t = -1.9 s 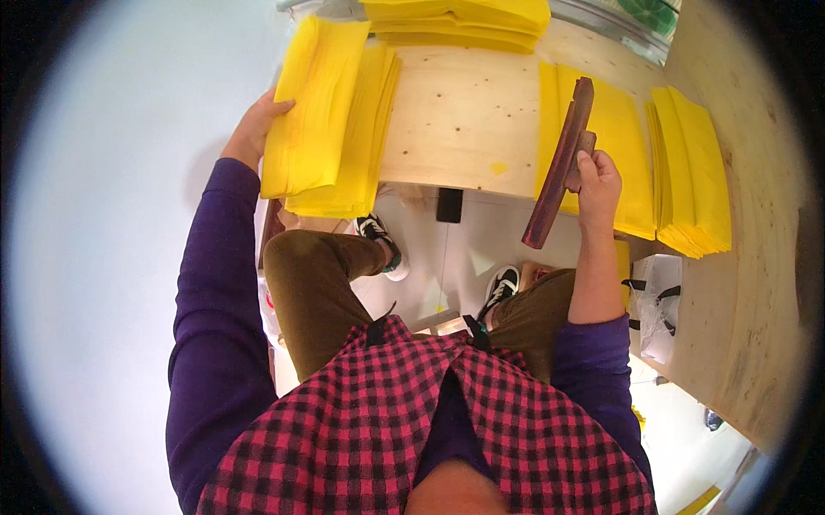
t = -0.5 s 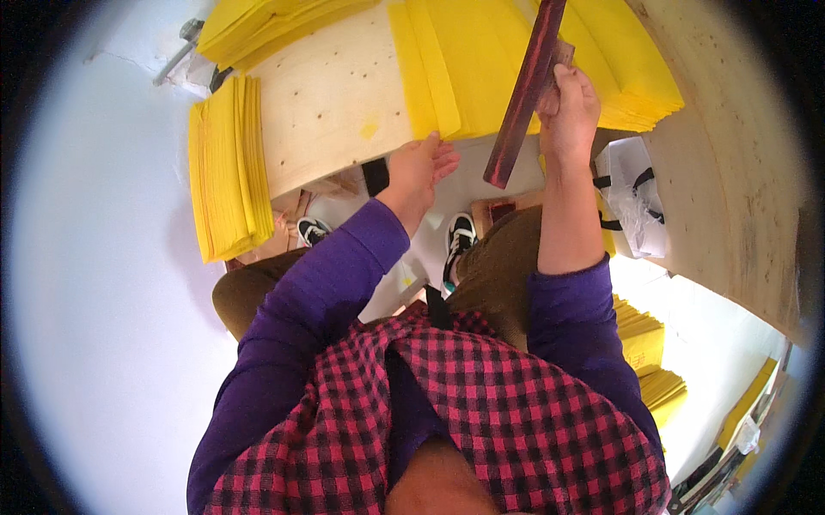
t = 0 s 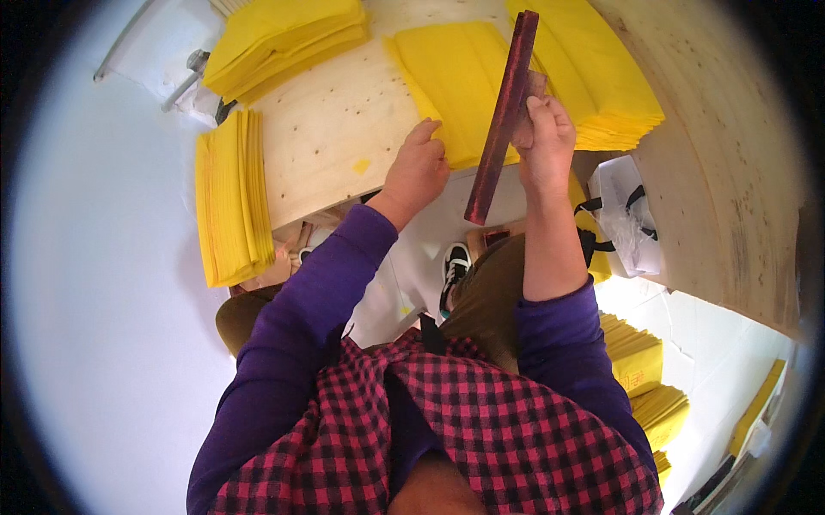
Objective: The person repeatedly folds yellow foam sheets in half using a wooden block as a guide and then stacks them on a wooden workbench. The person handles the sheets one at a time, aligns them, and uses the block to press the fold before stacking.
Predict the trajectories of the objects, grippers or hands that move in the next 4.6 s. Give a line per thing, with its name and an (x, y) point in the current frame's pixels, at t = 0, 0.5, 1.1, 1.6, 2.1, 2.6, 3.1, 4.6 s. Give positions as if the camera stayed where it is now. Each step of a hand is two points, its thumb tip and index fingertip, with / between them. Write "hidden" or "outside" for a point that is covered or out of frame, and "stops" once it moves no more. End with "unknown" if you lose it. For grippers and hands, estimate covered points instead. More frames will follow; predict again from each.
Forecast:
dark red wooden block with handle: (505, 116) (502, 117) (497, 117) (472, 117) (444, 125) (371, 114) (364, 129) (435, 130)
folded yellow sheet: (462, 93) (461, 96) (446, 99) (362, 133) (358, 132) (356, 133) (356, 133) (363, 129)
left hand: (443, 158)/(439, 155) (421, 125)/(408, 118) (398, 124)/(393, 120) (332, 160)/(320, 151) (364, 172)/(350, 152) (367, 225)/(367, 203) (364, 231)/(366, 214) (339, 135)/(334, 132)
right hand: (533, 97)/(531, 114) (528, 96)/(529, 117) (522, 97)/(523, 115) (494, 96)/(500, 115) (458, 99)/(464, 115) (357, 96)/(378, 90) (346, 115)/(364, 104) (444, 107)/(455, 119)

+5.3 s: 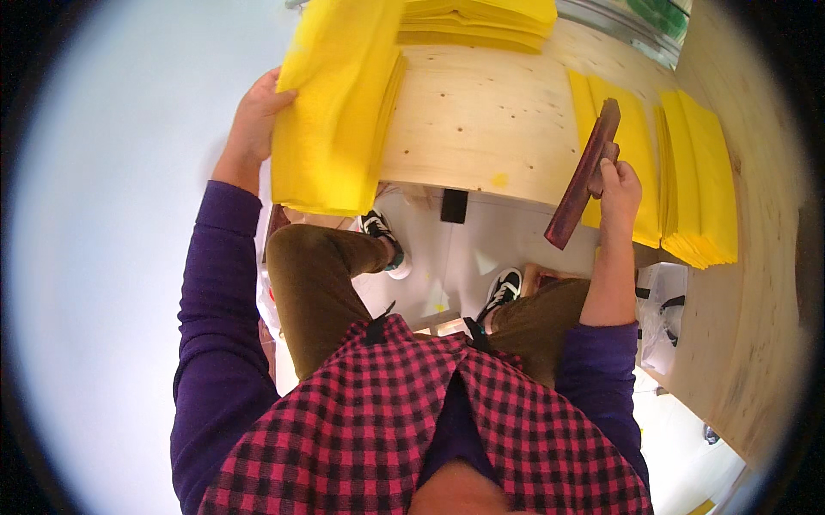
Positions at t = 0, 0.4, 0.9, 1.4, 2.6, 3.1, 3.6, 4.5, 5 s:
folded yellow sheet: (330, 98) (315, 123) (325, 121) (332, 122) (336, 123) (334, 126) (336, 125) (344, 129) (338, 118)
left hand: (297, 91)/(303, 69) (300, 123)/(308, 109) (315, 118)/(312, 102) (324, 119)/(316, 98) (327, 85)/(329, 78) (340, 90)/(337, 75) (335, 65)/(335, 66) (348, 69)/(344, 58) (310, 53)/(317, 45)

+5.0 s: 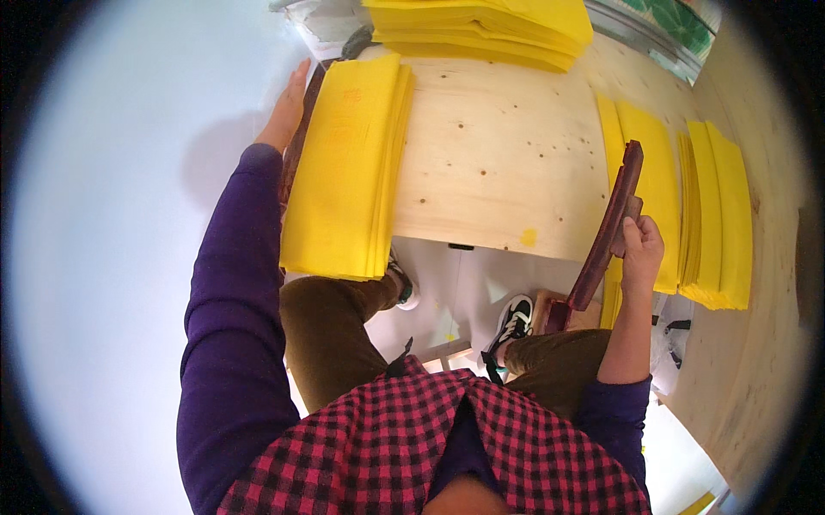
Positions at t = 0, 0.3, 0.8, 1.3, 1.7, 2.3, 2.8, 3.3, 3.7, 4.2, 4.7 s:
dark red wooden block with handle: (611, 225) (612, 226) (676, 255) (703, 292) (705, 300) (706, 297) (704, 293) (698, 283) (690, 274) (686, 268) (683, 268)
folded yellow sheet: (651, 187) (651, 187) (651, 187) (651, 187) (644, 206) (652, 205) (636, 194) (622, 195) (541, 188) (527, 184) (530, 187)
left hand: (301, 74)/(309, 61) (282, 110)/(294, 95) (513, 158)/(518, 149) (601, 238)/(595, 234) (611, 260)/(605, 267) (631, 264)/(633, 255) (624, 221)/(616, 207) (585, 194)/(579, 179) (496, 198)/(494, 179) (499, 116)/(502, 101) (512, 104)/(519, 83)
right hand: (627, 217)/(626, 225) (632, 216)/(630, 228) (696, 263)/(689, 263) (722, 299)/(715, 299) (724, 307)/(717, 311) (721, 306)/(714, 308) (721, 300)/(713, 306) (713, 290)/(706, 296) (708, 280)/(703, 284) (704, 274)/(700, 279) (702, 274)/(697, 269)

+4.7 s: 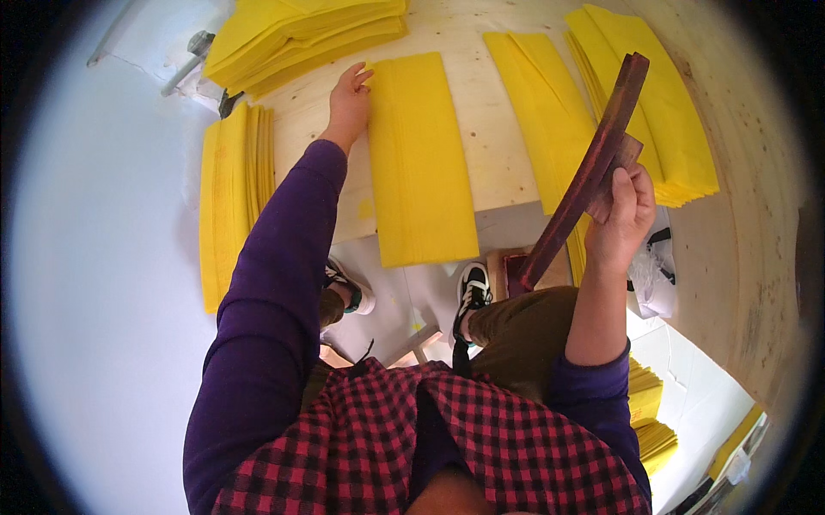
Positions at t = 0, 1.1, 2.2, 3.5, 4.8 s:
dark red wooden block with handle: (593, 173) (544, 165) (426, 129) (423, 156) (613, 201)
folded yellow sheet: (420, 157) (427, 164) (427, 164) (428, 163) (338, 177)
left hand: (364, 89)/(364, 66) (421, 181)/(417, 148) (396, 281)/(389, 263) (422, 257)/(430, 258) (356, 295)/(350, 297)
right hand: (623, 170)/(614, 165) (569, 149)/(568, 160) (405, 107)/(425, 94) (409, 138)/(430, 133) (644, 197)/(633, 204)

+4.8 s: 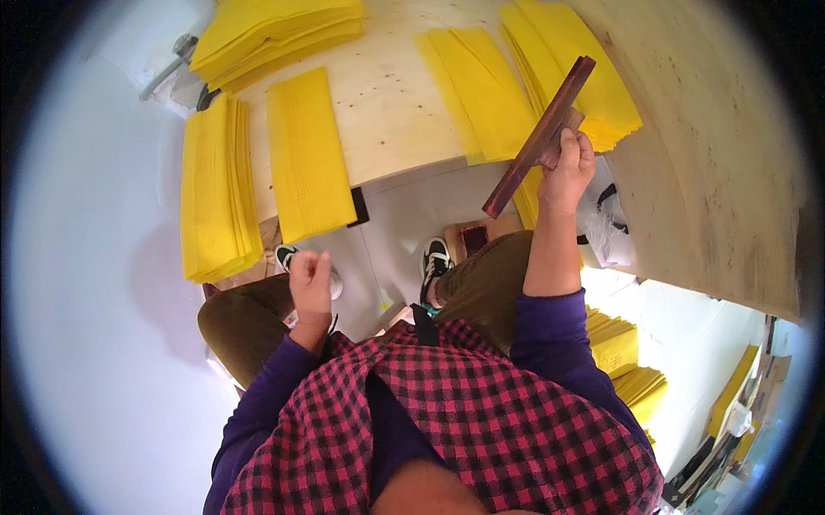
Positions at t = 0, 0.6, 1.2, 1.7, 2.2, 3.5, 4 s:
dark red wooden block with handle: (541, 136) (563, 144) (549, 139) (546, 137) (528, 136) (509, 99) (515, 105)
folded yellow sheet: (480, 93) (485, 93) (449, 120) stops
left hand: (326, 253)/(321, 257) (479, 154)/(480, 162) (403, 184)/(407, 190) (415, 183)/(410, 165) (432, 184)/(430, 155) (422, 116)/(426, 100) (458, 86)/(459, 73)
right hand: (567, 129)/(559, 136) (589, 145)/(581, 139) (571, 136)/(566, 141) (569, 135)/(565, 142) (546, 132)/(548, 144) (528, 75)/(523, 84) (537, 89)/(536, 101)

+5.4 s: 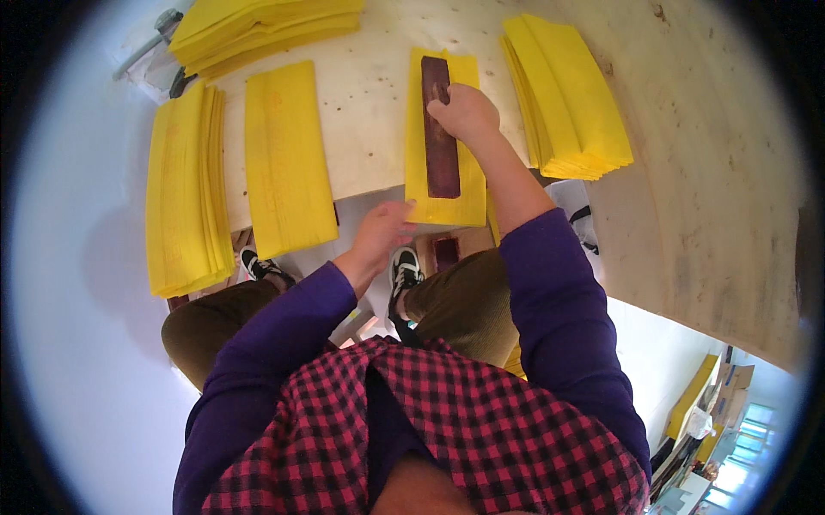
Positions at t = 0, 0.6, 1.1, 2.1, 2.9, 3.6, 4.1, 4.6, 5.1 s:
dark red wooden block with handle: (440, 126) (444, 132) (444, 132) (474, 155) (511, 136) (498, 264) (449, 282) (452, 283) hidden
folded yellow sheet: (445, 139) (444, 140) (445, 137) (291, 160) (304, 160) (310, 168) (300, 169) (307, 162) (334, 195)
left hand: (407, 204)/(411, 207) (417, 204)/(427, 208) (422, 189)/(431, 192) (274, 206)/(281, 189) (284, 213)/(289, 197) (269, 214)/(272, 198) (258, 199)/(261, 190) (272, 194)/(268, 180) (306, 217)/(309, 190)
right hand: (436, 105)/(450, 104) (441, 114)/(455, 113) (444, 111)/(458, 114) (496, 137)/(492, 149) (539, 114)/(530, 124) (498, 264)/(507, 263) (453, 283)/(453, 284) (456, 253)/(461, 258) (413, 151)/(375, 173)

